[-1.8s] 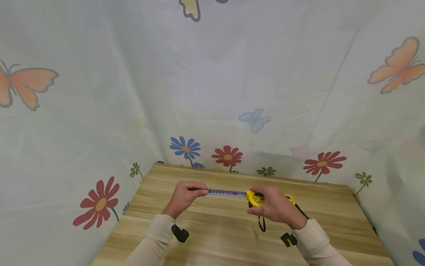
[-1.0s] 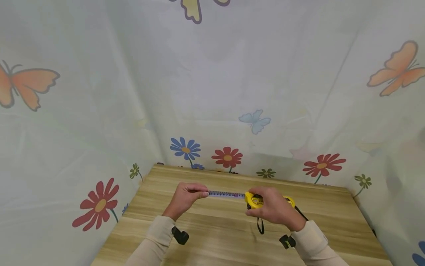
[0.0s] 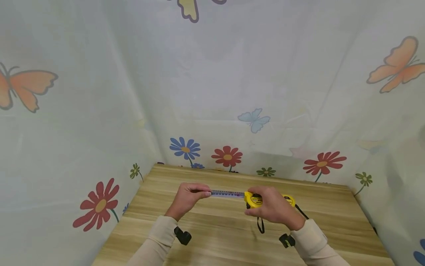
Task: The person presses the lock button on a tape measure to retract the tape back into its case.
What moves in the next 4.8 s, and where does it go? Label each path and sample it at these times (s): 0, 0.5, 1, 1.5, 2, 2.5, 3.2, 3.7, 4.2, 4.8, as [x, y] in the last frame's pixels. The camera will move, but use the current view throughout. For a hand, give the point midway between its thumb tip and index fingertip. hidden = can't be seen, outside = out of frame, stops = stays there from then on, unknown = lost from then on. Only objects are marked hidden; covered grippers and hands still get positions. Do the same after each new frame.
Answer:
left hand: [207, 190] [208, 191] [209, 189] [211, 190] [212, 190] [212, 190] [213, 190] [214, 190] stops

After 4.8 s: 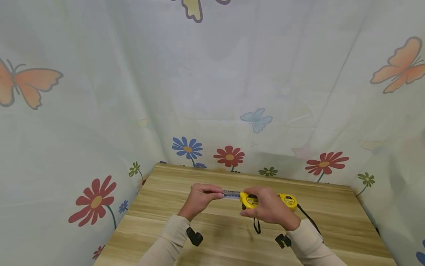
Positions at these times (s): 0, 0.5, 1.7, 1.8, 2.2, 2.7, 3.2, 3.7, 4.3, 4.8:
yellow tape measure: [250, 200] [249, 201] [248, 203] [248, 203] [248, 204] [247, 205] [243, 210] [239, 220] [227, 231] [227, 230]
left hand: [220, 192] [221, 192] [220, 192] [220, 192] [223, 192] [227, 194] [231, 200] [233, 216] [224, 226] [220, 220]
right hand: [235, 203] [235, 204] [235, 204] [234, 204] [234, 205] [233, 206] [229, 211] [226, 221] [217, 230] [216, 225]

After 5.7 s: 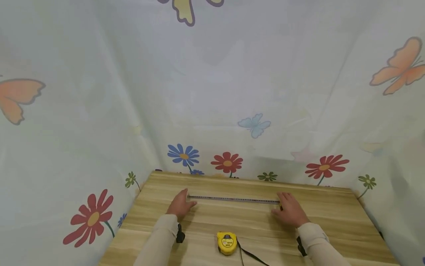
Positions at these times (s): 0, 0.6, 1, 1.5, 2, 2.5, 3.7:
yellow tape measure: [289, 208] [287, 206] [291, 205] [300, 197] [306, 187] [306, 189] [310, 190]
left hand: [188, 193] [191, 194] [187, 189] [183, 181] [176, 170] [170, 169] [170, 169]
right hand: [269, 199] [276, 204] [280, 203] [287, 195] [290, 184] [288, 191] [293, 186]

